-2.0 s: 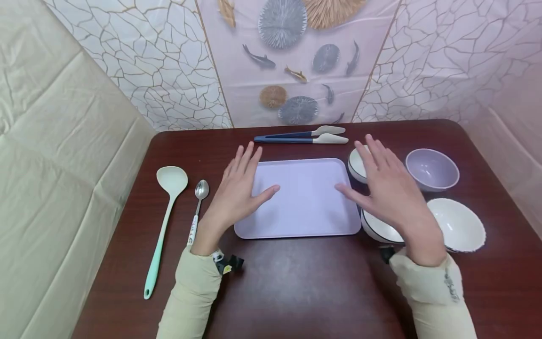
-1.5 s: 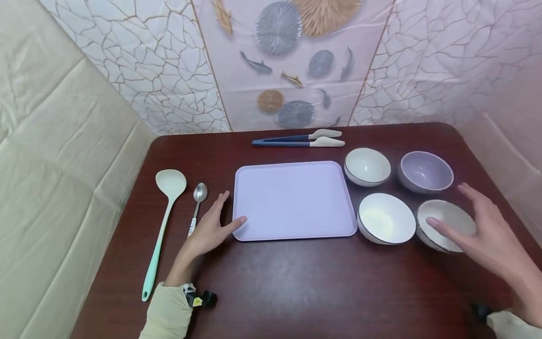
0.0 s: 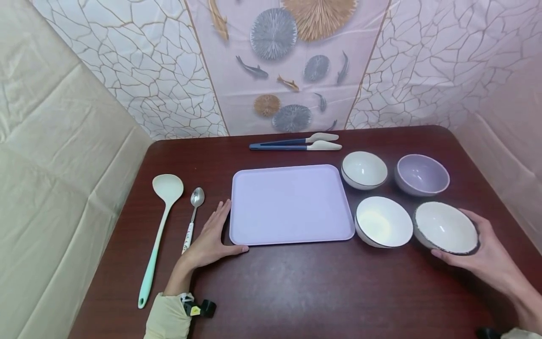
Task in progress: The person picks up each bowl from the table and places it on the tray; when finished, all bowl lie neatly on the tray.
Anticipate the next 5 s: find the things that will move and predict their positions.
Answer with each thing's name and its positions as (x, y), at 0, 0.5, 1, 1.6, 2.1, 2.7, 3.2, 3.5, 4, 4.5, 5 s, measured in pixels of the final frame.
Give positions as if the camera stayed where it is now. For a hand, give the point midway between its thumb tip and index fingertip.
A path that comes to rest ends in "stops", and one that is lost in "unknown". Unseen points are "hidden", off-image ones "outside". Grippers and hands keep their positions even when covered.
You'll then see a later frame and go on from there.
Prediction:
white bowl with scalloped rim: (445, 229) (449, 225) (324, 209) (262, 176) (255, 177) stops
right hand: (447, 230) (455, 228) (333, 209) (273, 176) (266, 177) (265, 178) (272, 174) (337, 171) (447, 173) (433, 177) (428, 177)

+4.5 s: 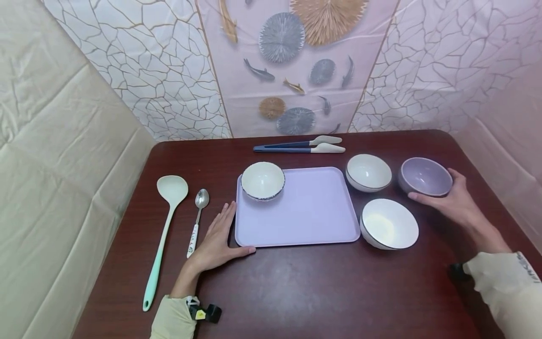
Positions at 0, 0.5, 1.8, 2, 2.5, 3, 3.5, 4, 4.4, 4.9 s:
purple bowl: (425, 178) (425, 178) (350, 192) (327, 188) (313, 177) stops
right hand: (436, 180) (431, 180) (360, 194) (336, 190) (321, 178) unknown

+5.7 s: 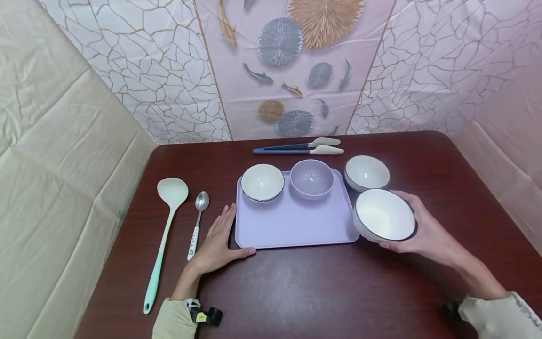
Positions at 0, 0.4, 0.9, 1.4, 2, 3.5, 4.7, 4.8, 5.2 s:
large white bowl with dark rim: (384, 217) (313, 224) (276, 223) (266, 222) stops
right hand: (389, 217) (322, 224) (286, 224) (278, 223) (275, 219) (393, 185) (375, 173) (376, 173) (380, 177)

